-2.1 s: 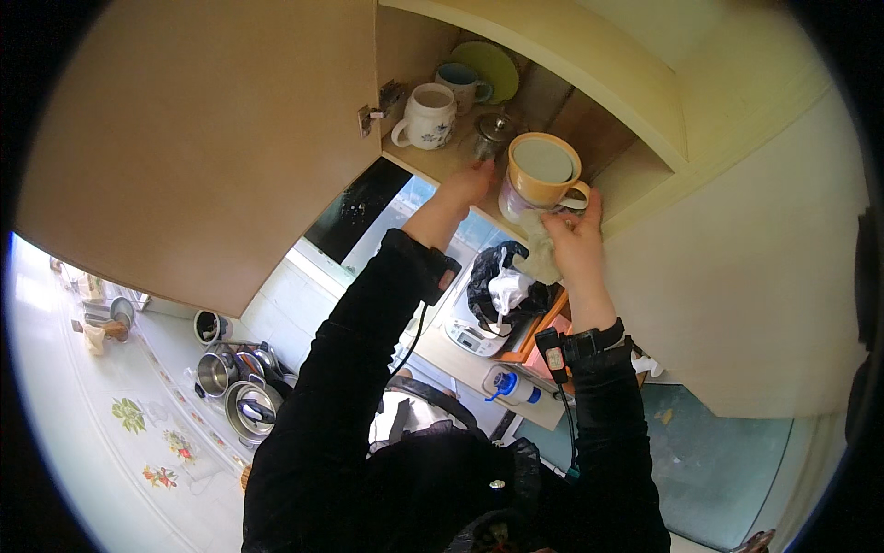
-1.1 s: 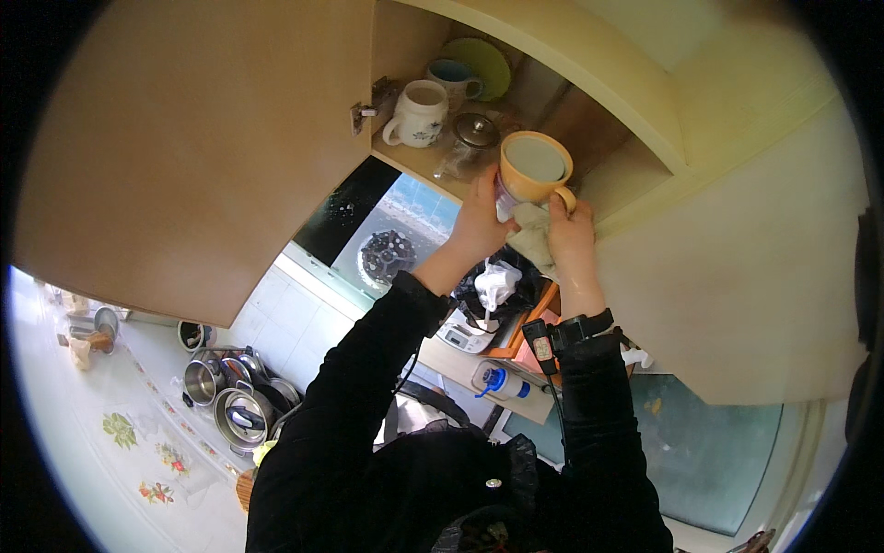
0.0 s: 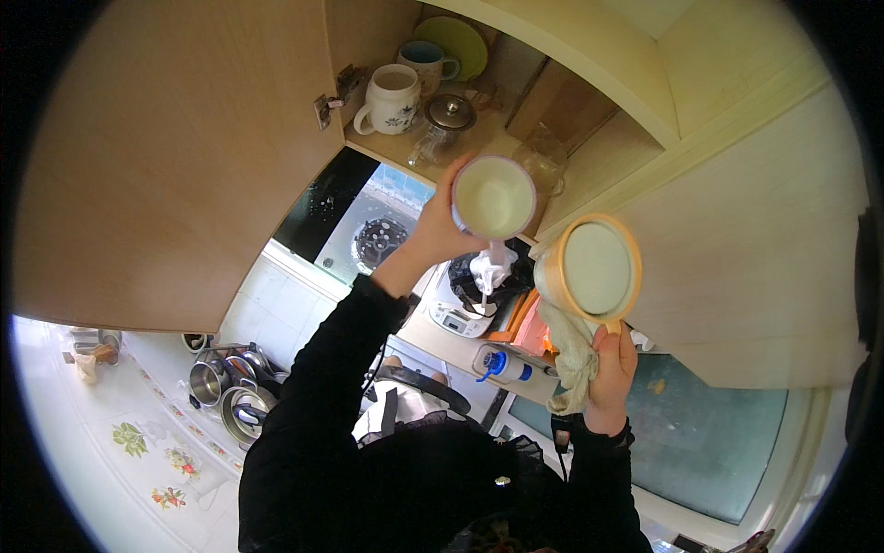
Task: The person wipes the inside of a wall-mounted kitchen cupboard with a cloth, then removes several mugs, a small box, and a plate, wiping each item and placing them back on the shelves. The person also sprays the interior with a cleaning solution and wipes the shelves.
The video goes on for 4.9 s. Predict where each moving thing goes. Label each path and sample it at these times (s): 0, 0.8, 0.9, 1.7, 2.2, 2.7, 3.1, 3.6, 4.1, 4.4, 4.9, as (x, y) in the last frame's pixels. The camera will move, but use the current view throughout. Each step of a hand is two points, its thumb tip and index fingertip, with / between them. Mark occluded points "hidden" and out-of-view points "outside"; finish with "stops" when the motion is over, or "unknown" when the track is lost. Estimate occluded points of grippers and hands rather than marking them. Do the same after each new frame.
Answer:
orange and white mug: (591, 270) (523, 341) (523, 349) (530, 351) (550, 332) (677, 204) (667, 14) outside outside outside outside
purple and white mug: (493, 198) (460, 345) (462, 347) (493, 164) (474, 194) (439, 11) outside outside outside outside outside
pale green cloth: (570, 357) (522, 405) (521, 410) (533, 416) (561, 410) (669, 357) (670, 126) (567, 37) (532, 13) outside outside
leopard-print mug lid: (597, 268) (522, 340) (523, 348) (529, 349) (549, 331) (691, 176) outside hidden hidden hidden hidden
left hand: (494, 245)/(464, 158) (453, 391)/(444, 293) (455, 392)/(448, 297) (496, 203)/(466, 124) (472, 279)/(439, 111) (457, 107)/outside outside outside outside outside outside
right hand: (602, 333)/(592, 313) (535, 381)/(526, 384) (535, 390)/(526, 390) (546, 394)/(536, 381) (576, 378)/(560, 361) (732, 288)/(702, 316) (731, 60)/(683, 64) outside outside outside unknown

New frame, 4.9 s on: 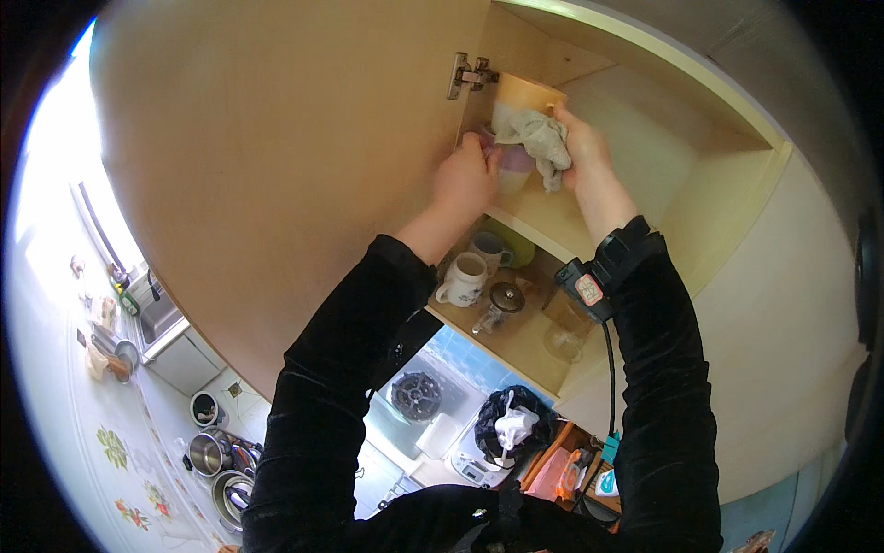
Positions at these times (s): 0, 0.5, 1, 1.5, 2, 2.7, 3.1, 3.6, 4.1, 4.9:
orange and white mug: (526, 104) (523, 120) (533, 118) (542, 115) (543, 97) (582, 365) (576, 398) (532, 407) (520, 421) (517, 430)
pale green cloth: (536, 141) (529, 160) (547, 310) (544, 377) (573, 393) (644, 440) (610, 469) (544, 473) (511, 472) (568, 486)
leopard-print mug lid: hidden hidden hidden hidden hidden (582, 365) (575, 398) (539, 410) (517, 436) (569, 460)
left hand: (496, 154)/(478, 145) (488, 148)/(474, 154) (550, 125)/(508, 109) (538, 97)/(544, 105) (518, 83)/(526, 103) (535, 341)/(520, 363) (534, 385)/(513, 393) (512, 404)/(489, 405) (508, 430)/(501, 426) (491, 423)/(470, 427)
right hand: (559, 100)/(541, 111) (539, 120)/(527, 135) (556, 267)/(555, 247) (549, 339)/(544, 322) (585, 360)/(577, 348) (644, 411)/(646, 366) (590, 437)/(603, 383) (537, 444)/(564, 397) (524, 434)/(517, 411) (592, 441)/(568, 451)

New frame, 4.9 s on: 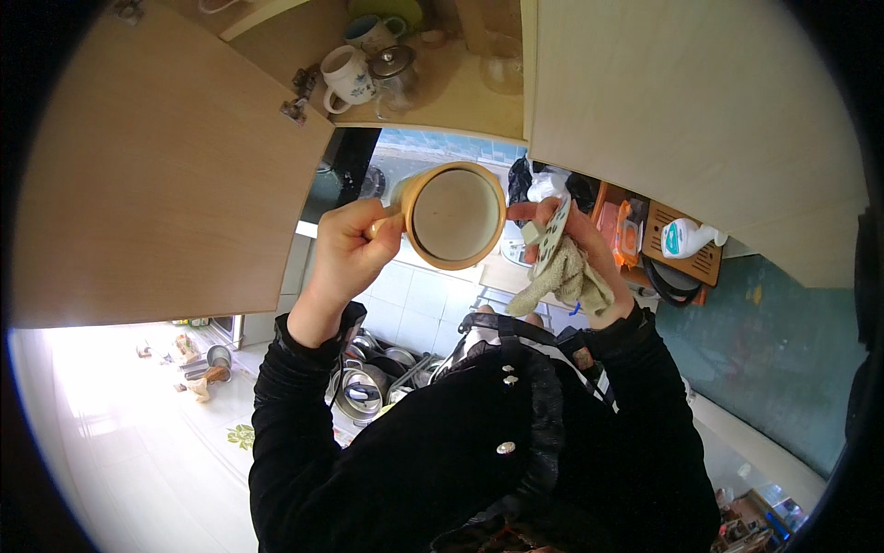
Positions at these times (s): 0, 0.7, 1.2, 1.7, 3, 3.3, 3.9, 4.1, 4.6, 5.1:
orange and white mug: (450, 214) (443, 220) (456, 217) (467, 228) (465, 218) (415, 176) outside outside hidden outside
pale green cloth: (564, 278) (592, 306) (522, 276) (564, 288) hidden (522, 261) (562, 286) (574, 286) (567, 276) (554, 284)
leopard-print mug lid: (552, 235) (564, 272) (549, 258) (533, 244) (454, 219) (414, 173) hidden outside hidden hidden
left hand: (401, 223)/(381, 238) (417, 241)/(390, 245) (450, 248)/(435, 245) (415, 227)/(416, 249) (409, 232)/(426, 242) (350, 190)/(379, 193) unknown
right hand: (579, 197)/(546, 221) (588, 248)/(529, 214) (522, 196)/(480, 229) (557, 214)/(534, 220) (521, 262)/(486, 230) (551, 238)/(523, 206) (587, 248)/(569, 234) (600, 254)/(586, 239) (590, 241)/(573, 226) (571, 249)/(556, 235)

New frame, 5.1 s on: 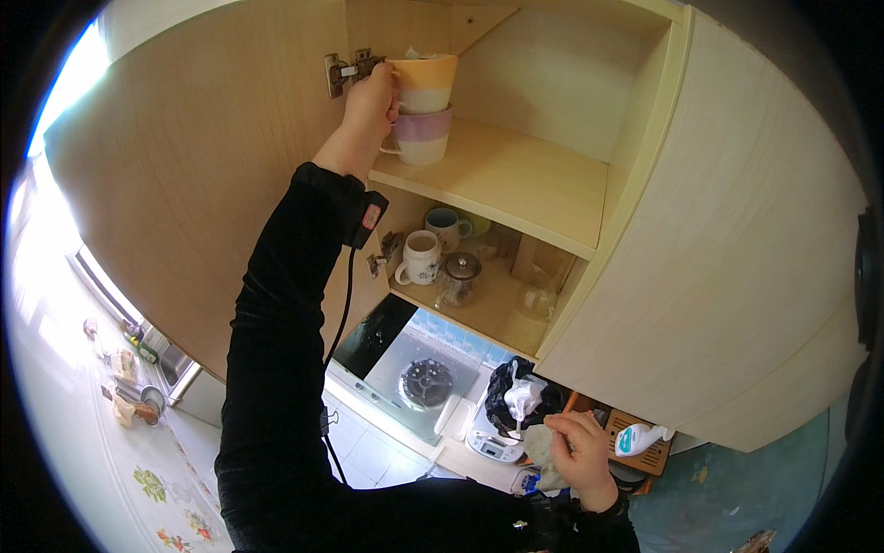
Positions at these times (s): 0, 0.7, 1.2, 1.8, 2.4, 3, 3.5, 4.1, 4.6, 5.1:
orange and white mug: (423, 83) (422, 90) (418, 90) (449, 77) (462, 78) hidden hidden hidden hidden hidden
purple and white mug: (421, 135) (421, 135) (420, 132) (450, 113) (461, 111) hidden hidden hidden hidden (461, 113)
pale green cloth: (543, 455) (545, 461) (546, 460) (548, 458) (549, 465) (534, 468) (529, 489) (522, 496) (533, 496) (525, 490)
small clear glass pitcher: (539, 296) (539, 296) (539, 296) (539, 296) (539, 296) (539, 296) (541, 293) (502, 301) (451, 320) (407, 129)
left hand: (389, 63)/(390, 80) (390, 69)/(395, 88) (413, 145)/(374, 120) (448, 119)/(427, 125) (463, 115)/(454, 109) (526, 342)/(524, 317) (548, 322)/(540, 292) (493, 322)/(494, 288) (418, 351)/(431, 306) (398, 154)/(397, 127)
right hand: (558, 433)/(551, 423) (561, 437)/(553, 426) (555, 438)/(549, 429) (556, 442)/(552, 431) (559, 449)/(556, 436) (546, 454)/(539, 445) (540, 475)/(534, 468) (532, 482)/(525, 474) (541, 482)/(536, 473) (534, 478)/(528, 469)

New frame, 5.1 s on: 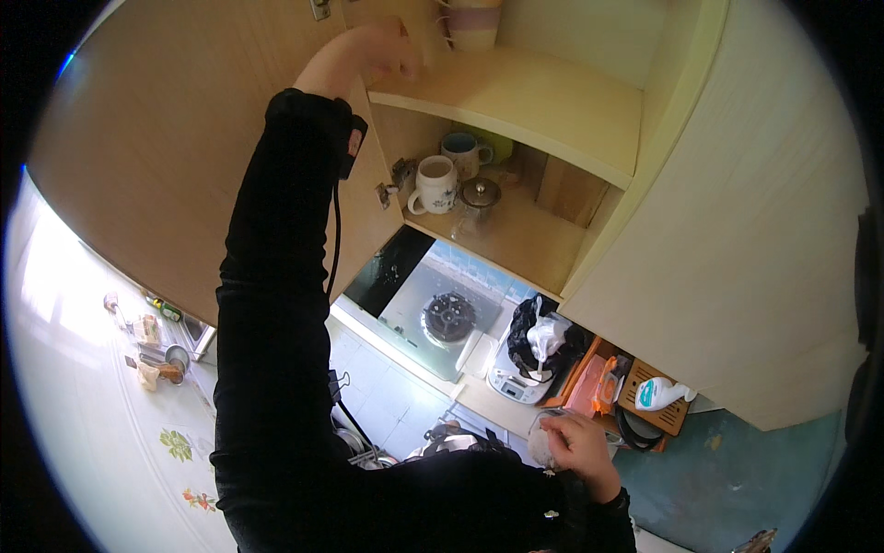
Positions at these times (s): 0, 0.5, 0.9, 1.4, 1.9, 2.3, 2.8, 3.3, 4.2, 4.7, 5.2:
pale green cloth: (541, 445) (543, 447) (545, 459) (559, 484) (550, 486) (552, 462) (584, 355) (567, 349) (555, 360) (558, 361) (555, 385)
small cardboard box: (570, 194) (570, 194) (570, 194) (573, 163) (561, 177) (524, 206) (517, 245) (493, 281) (475, 301) (459, 294) (470, 311)
left hand: (404, 75)/(403, 48) (398, 58)/(394, 23) (582, 203)/(536, 159) (616, 160)/(580, 112) (617, 171)/(566, 114) (556, 251)/(486, 176) (513, 323)/(446, 231) (496, 368)/(417, 268) (410, 332)/(434, 316) (419, 301)/(414, 225) (470, 347)/(427, 252)
right hand: (552, 433)/(547, 423) (553, 434)/(549, 423) (563, 449)/(557, 438) (575, 477)/(568, 463) (565, 476)/(560, 465) (561, 448)/(555, 437) (585, 315)/(613, 266) (559, 274)/(570, 253) (577, 279)/(573, 265) (575, 284)/(574, 267) (580, 319)/(579, 297)

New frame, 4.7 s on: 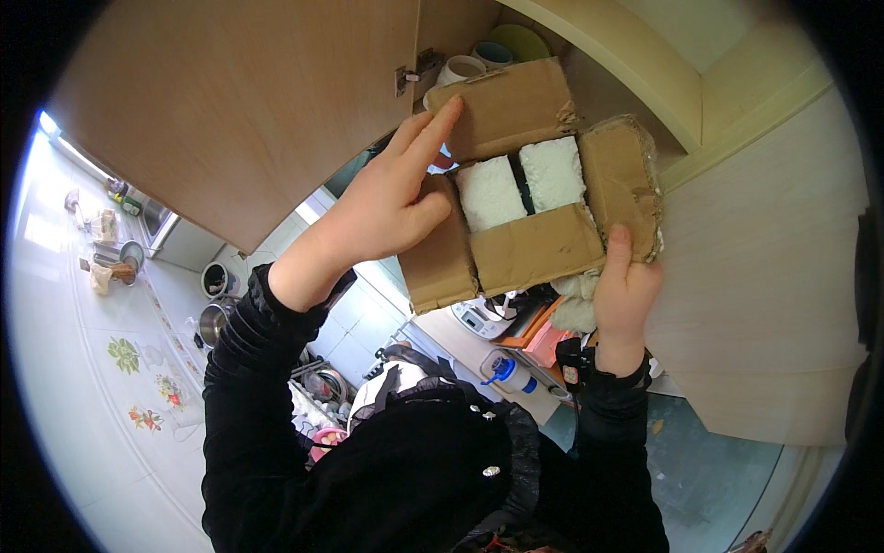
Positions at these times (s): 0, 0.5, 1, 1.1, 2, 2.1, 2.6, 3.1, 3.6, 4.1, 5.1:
pale green cloth: (576, 301) (568, 327) (602, 327) (605, 338) (582, 327) (587, 327) (603, 354) (585, 389) (569, 437) (568, 452) (514, 399)
small cardboard box: (522, 194) (520, 224) (539, 240) (539, 239) (512, 229) (517, 231) (537, 249) (523, 271) (539, 346) (568, 396) (521, 358)
left hand: (440, 198)/(456, 108) (484, 264)/(454, 146) (516, 299)/(451, 150) (513, 294)/(450, 151) (478, 274)/(435, 154) (480, 274)/(436, 156) (493, 292)/(446, 164) (478, 328)/(431, 173) (511, 363)/(508, 267) (449, 327)/(456, 317) (420, 392)/(415, 373)
right hand: (616, 225)/(613, 207) (610, 263)/(610, 240) (624, 252)/(628, 228) (614, 269)/(618, 230) (616, 237)/(601, 226) (620, 239)/(606, 229) (614, 278)/(626, 244) (615, 300)/(617, 272) (593, 374)/(591, 358) (601, 409)/(603, 401) (547, 374)/(543, 372)

